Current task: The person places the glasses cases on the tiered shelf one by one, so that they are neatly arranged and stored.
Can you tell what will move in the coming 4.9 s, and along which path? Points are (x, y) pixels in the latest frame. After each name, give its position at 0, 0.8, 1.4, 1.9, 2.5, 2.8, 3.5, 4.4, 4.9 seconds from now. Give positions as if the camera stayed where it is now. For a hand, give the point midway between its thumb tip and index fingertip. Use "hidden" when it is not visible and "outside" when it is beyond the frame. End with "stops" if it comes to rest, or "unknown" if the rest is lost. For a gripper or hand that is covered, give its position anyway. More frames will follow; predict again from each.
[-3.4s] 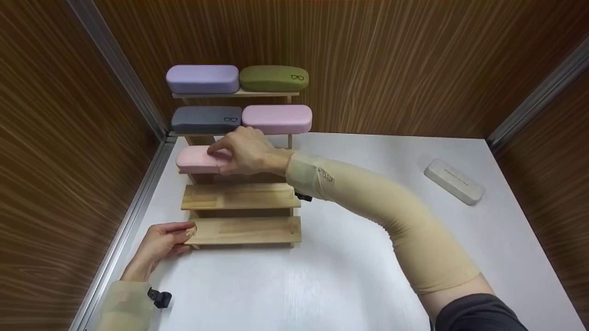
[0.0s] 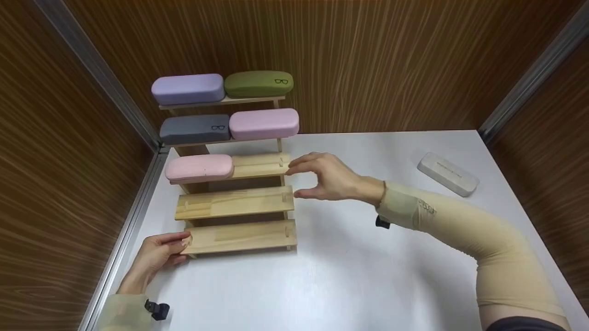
white glasses case: (447, 175) (447, 175) (447, 175) (447, 175) (447, 173) (447, 173) (446, 172) (433, 165) (420, 160)
right hand: (296, 183) (358, 168) (418, 167) (447, 165) (453, 169) (453, 173) (453, 174) (441, 165) (430, 160)

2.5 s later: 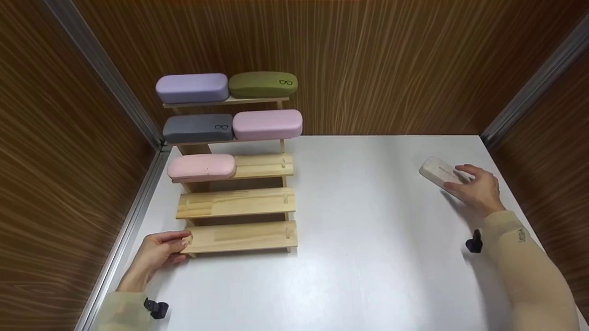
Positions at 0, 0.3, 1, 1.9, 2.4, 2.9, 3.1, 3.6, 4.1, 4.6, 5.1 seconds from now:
white glasses case: (449, 177) (449, 177) (449, 177) (435, 169) (423, 164) (405, 159) (396, 158) (378, 163) (351, 166) (324, 167) (298, 162)
right hand: (455, 174) (455, 178) (455, 179) (443, 169) (432, 165) (415, 163) (407, 163) (389, 166) (364, 169) (336, 170) (311, 164)

